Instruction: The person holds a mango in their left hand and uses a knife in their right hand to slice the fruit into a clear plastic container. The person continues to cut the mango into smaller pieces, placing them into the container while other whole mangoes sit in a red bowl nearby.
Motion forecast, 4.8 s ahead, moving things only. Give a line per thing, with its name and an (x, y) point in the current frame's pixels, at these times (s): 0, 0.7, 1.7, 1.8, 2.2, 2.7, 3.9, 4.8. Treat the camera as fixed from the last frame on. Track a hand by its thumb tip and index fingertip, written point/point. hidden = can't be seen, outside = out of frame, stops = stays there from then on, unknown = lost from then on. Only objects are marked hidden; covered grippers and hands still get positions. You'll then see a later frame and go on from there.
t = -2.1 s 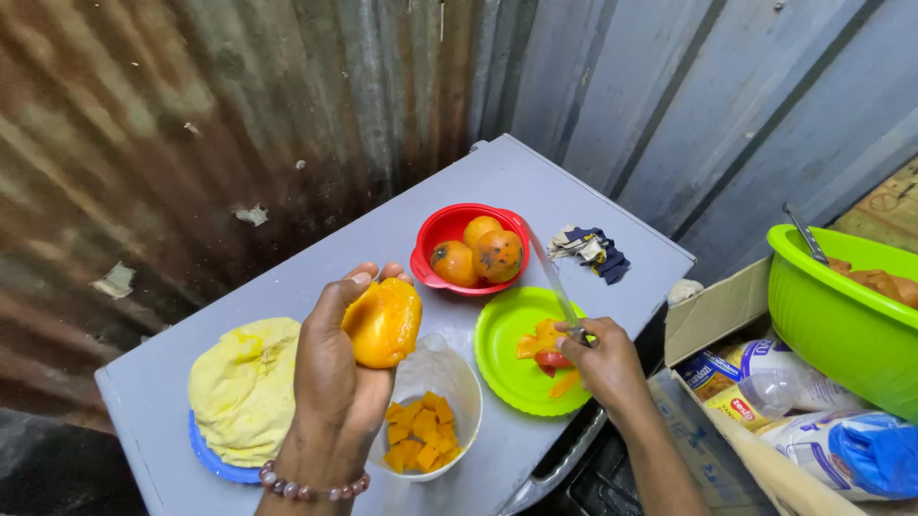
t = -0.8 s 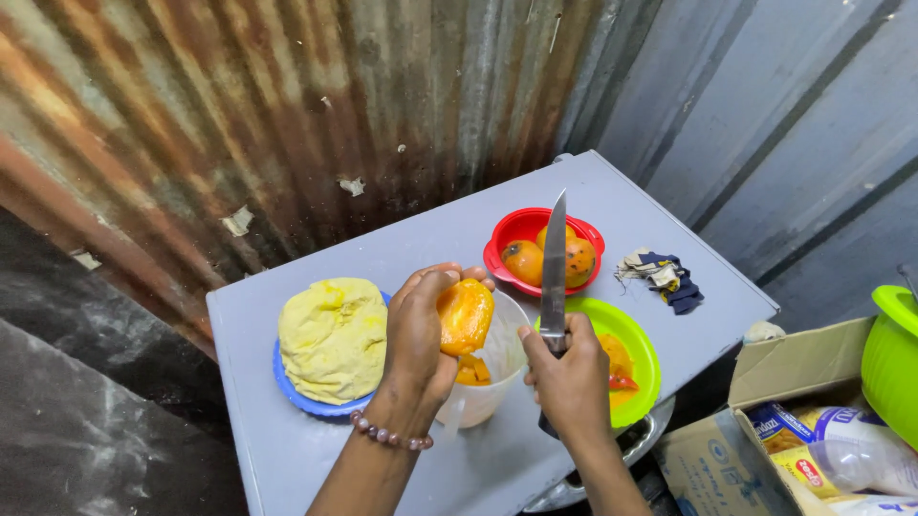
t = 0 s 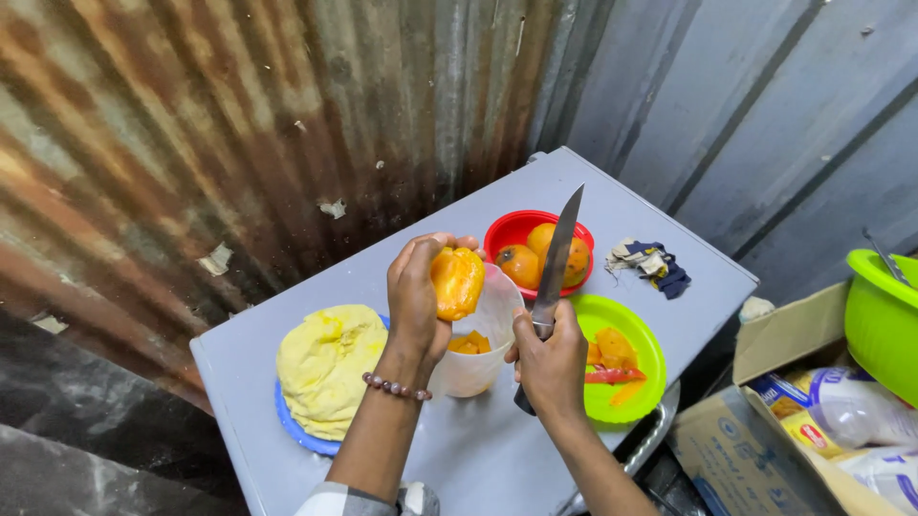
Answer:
peeled mango: (456, 282) (443, 248) (442, 263) (437, 261) (437, 257) (429, 258) (441, 262) (445, 273)
black-handled kitchen knife: (548, 294) (490, 245) (485, 226) (488, 225) (481, 252) (468, 280) (456, 269) (459, 268)
left hand: (443, 238)/(454, 239) (424, 222)/(426, 214) (441, 263)/(420, 244) (439, 258)/(426, 245) (437, 255)/(422, 236) (428, 256)/(414, 233) (443, 262)/(449, 249) (441, 271)/(450, 257)
right hand: (521, 312)/(526, 326) (497, 279)/(485, 281) (476, 253)/(477, 250) (485, 248)/(478, 255) (505, 278)/(482, 251) (509, 305)/(495, 273) (489, 291)/(478, 265) (492, 286)/(480, 272)

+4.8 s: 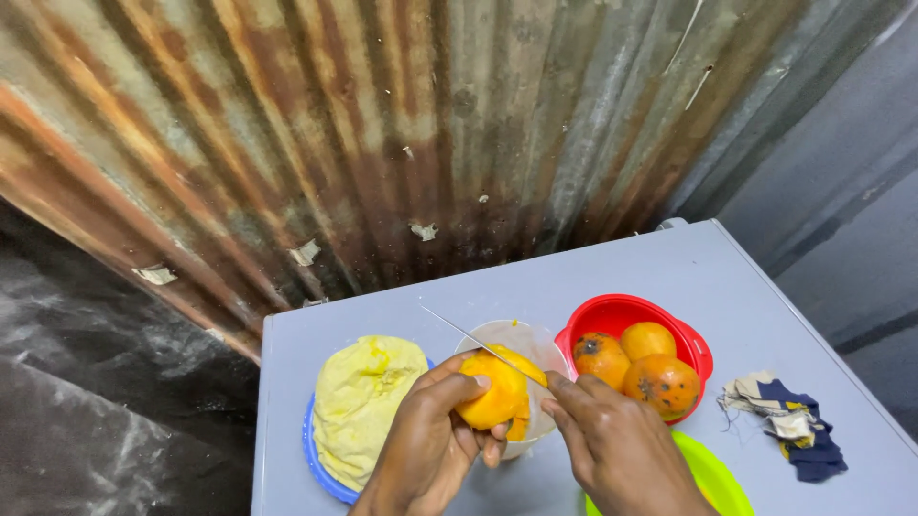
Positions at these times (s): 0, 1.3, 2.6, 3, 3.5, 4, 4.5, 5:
peeled mango: (492, 388) (459, 367) (476, 373) (479, 378) (490, 384) (485, 363) (478, 351) (499, 366)
black-handled kitchen knife: (519, 370) (512, 384) (520, 366) (515, 364) (526, 353) (547, 370) (551, 357) (549, 352)
left hand: (487, 387)/(506, 367) (461, 382)/(460, 332) (475, 380)/(484, 357) (477, 383)/(480, 371) (479, 389)/(503, 359) (482, 363)/(487, 360) (486, 367)/(488, 344) (484, 370)/(492, 337)
right hand: (549, 411)/(544, 381) (579, 424)/(546, 383) (599, 400)/(558, 361) (583, 397)/(553, 362) (570, 394)/(554, 354) (580, 418)/(573, 380) (579, 398)/(562, 389) (569, 387)/(552, 369)

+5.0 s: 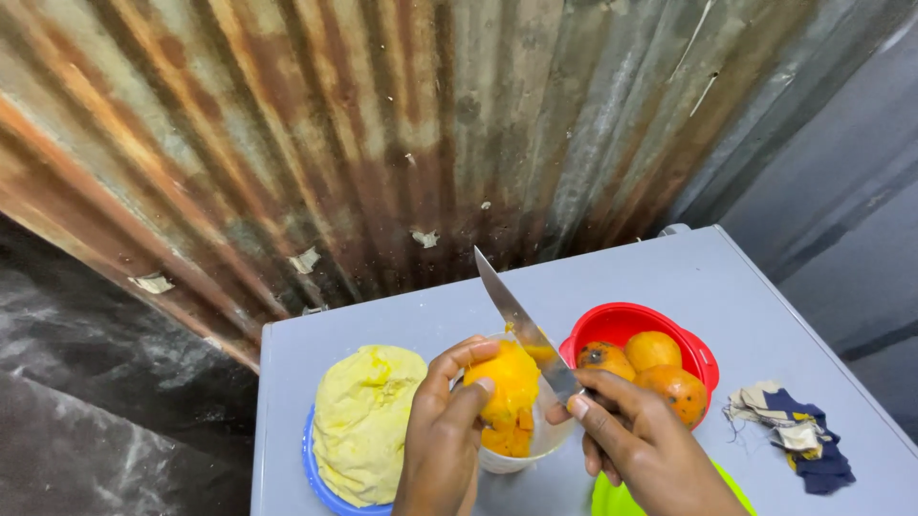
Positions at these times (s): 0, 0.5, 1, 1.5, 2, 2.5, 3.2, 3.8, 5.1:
peeled mango: (502, 383) (495, 374) (503, 379) (498, 378) (500, 392) (496, 385) (505, 393) (524, 410) (503, 426)
black-handled kitchen knife: (552, 367) (568, 391) (552, 394) (543, 389) (550, 387) (551, 408) (536, 396) (541, 388) (557, 393)
left hand: (487, 387)/(495, 353) (495, 378)/(494, 348) (494, 393)/(482, 333) (490, 391)/(479, 330) (494, 385)/(494, 341) (489, 392)/(489, 337) (501, 390)/(513, 344) (519, 406)/(498, 383) (504, 415)/(502, 361)
right hand: (573, 404)/(555, 385) (601, 435)/(599, 392) (597, 433)/(587, 393) (595, 432)/(581, 391) (595, 431)/(583, 392) (594, 444)/(584, 410) (580, 429)/(572, 398) (578, 426)/(571, 396) (580, 418)/(586, 423)

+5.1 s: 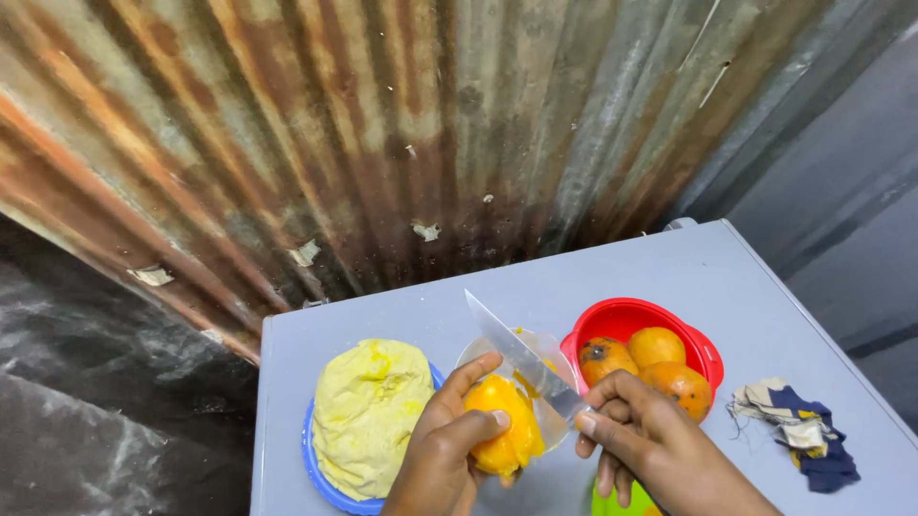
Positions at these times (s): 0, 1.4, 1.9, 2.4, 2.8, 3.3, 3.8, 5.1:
peeled mango: (502, 424) (488, 386) (495, 374) (496, 355) (502, 349) (485, 350) (477, 339) (478, 349)
black-handled kitchen knife: (558, 391) (657, 509) (634, 483) (575, 340) (575, 329) (569, 308) (542, 387) (519, 379)
left hand: (503, 414)/(502, 359) (485, 385)/(488, 337) (494, 383)/(480, 324) (490, 351)/(483, 319) (491, 350)/(502, 337) (501, 368)/(495, 351) (472, 335)/(481, 335) (487, 347)/(489, 340)
right hand: (580, 417)/(587, 422) outside outside/(635, 508) (549, 371)/(561, 351) (546, 342)/(563, 348) (567, 340)/(553, 335) (564, 440)/(570, 392) (548, 452)/(546, 396)

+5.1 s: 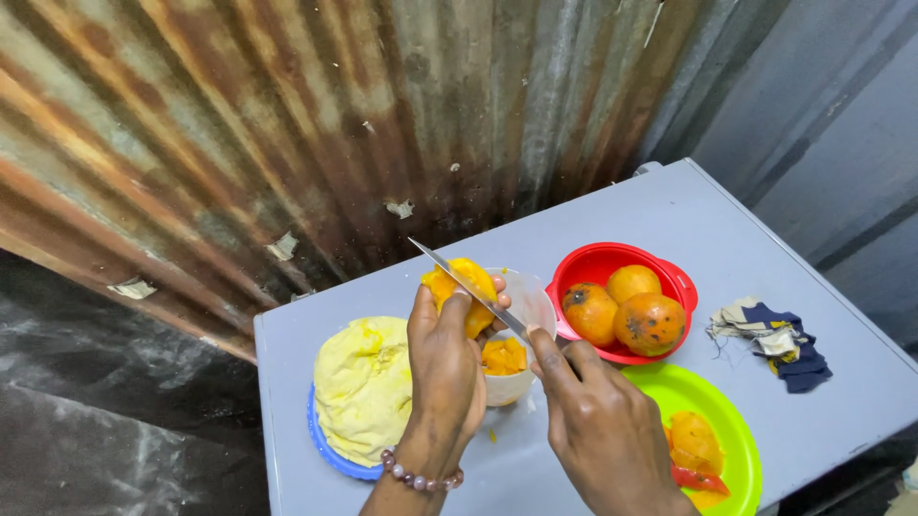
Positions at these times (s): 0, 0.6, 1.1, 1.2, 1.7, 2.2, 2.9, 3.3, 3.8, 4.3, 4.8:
peeled mango: (462, 294) (472, 292) (478, 307) (474, 307) (481, 312) (484, 316) (454, 333) (450, 328) (458, 312) (450, 317) (436, 318)
black-handled kitchen knife: (506, 318) (508, 306) (507, 314) (506, 316) (499, 312) (494, 309) (513, 340) (523, 344) (519, 362) (505, 380) (500, 462)
left hand: (470, 291)/(471, 285) (482, 296)/(480, 290) (478, 301)/(486, 298) (473, 298)/(481, 295) (481, 302)/(492, 297) (478, 304)/(491, 307) (458, 326)/(473, 339) (463, 316)/(462, 327) (467, 296)/(458, 318) (453, 301)/(460, 309) (447, 299)/(448, 309)
right hand: (542, 380)/(533, 330) (559, 374)/(536, 316) (536, 369)/(530, 325) (545, 378)/(539, 330) (535, 361)/(526, 317) (534, 359)/(522, 313) (519, 384)/(528, 348) (533, 379)/(534, 356) (524, 391)/(524, 366) (521, 410)/(515, 390) (516, 510)/(517, 493)

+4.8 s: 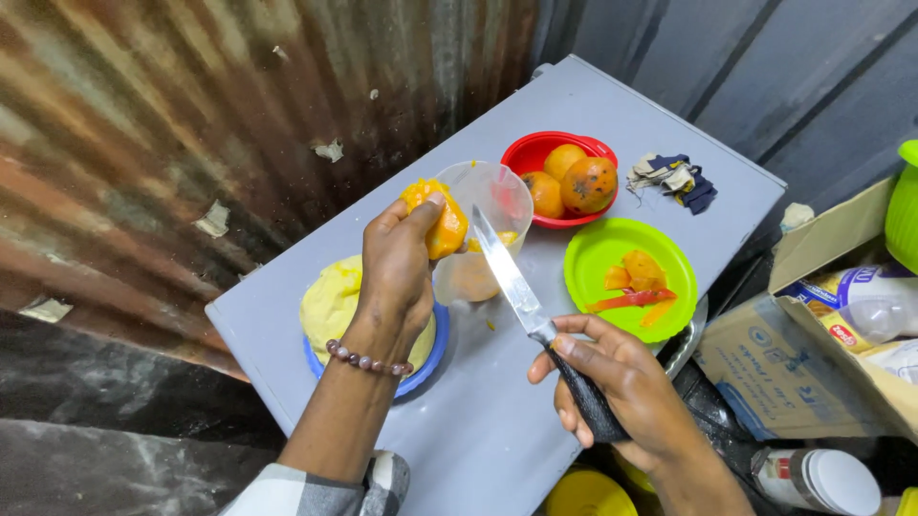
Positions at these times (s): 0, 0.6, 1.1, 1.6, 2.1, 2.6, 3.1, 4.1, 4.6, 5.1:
peeled mango: (435, 218) (433, 203) (458, 217) (450, 206) (466, 204) (474, 203) (451, 195) (453, 186) stops
black-handled kitchen knife: (531, 315) (524, 265) (524, 242) (515, 245) (515, 228) (518, 217) (508, 218) (511, 211) (512, 212) (531, 226)
left hand: (439, 196)/(443, 206) (435, 178)/(422, 182) (465, 222)/(461, 199) (470, 205)/(468, 195) (481, 208)/(474, 190) (496, 209)/(504, 195) (472, 188)/(472, 182) (467, 196)/(478, 179) (461, 189)/(472, 179) (467, 198)/(474, 185)
right hand: (559, 340)/(550, 335) (540, 314)/(540, 279) (551, 288)/(545, 254) (551, 293)/(540, 256) (542, 269)/(534, 230) (550, 260)/(540, 219) (547, 264)/(536, 225) (544, 252)/(535, 218) (540, 251)/(532, 220) (563, 261)/(545, 234)

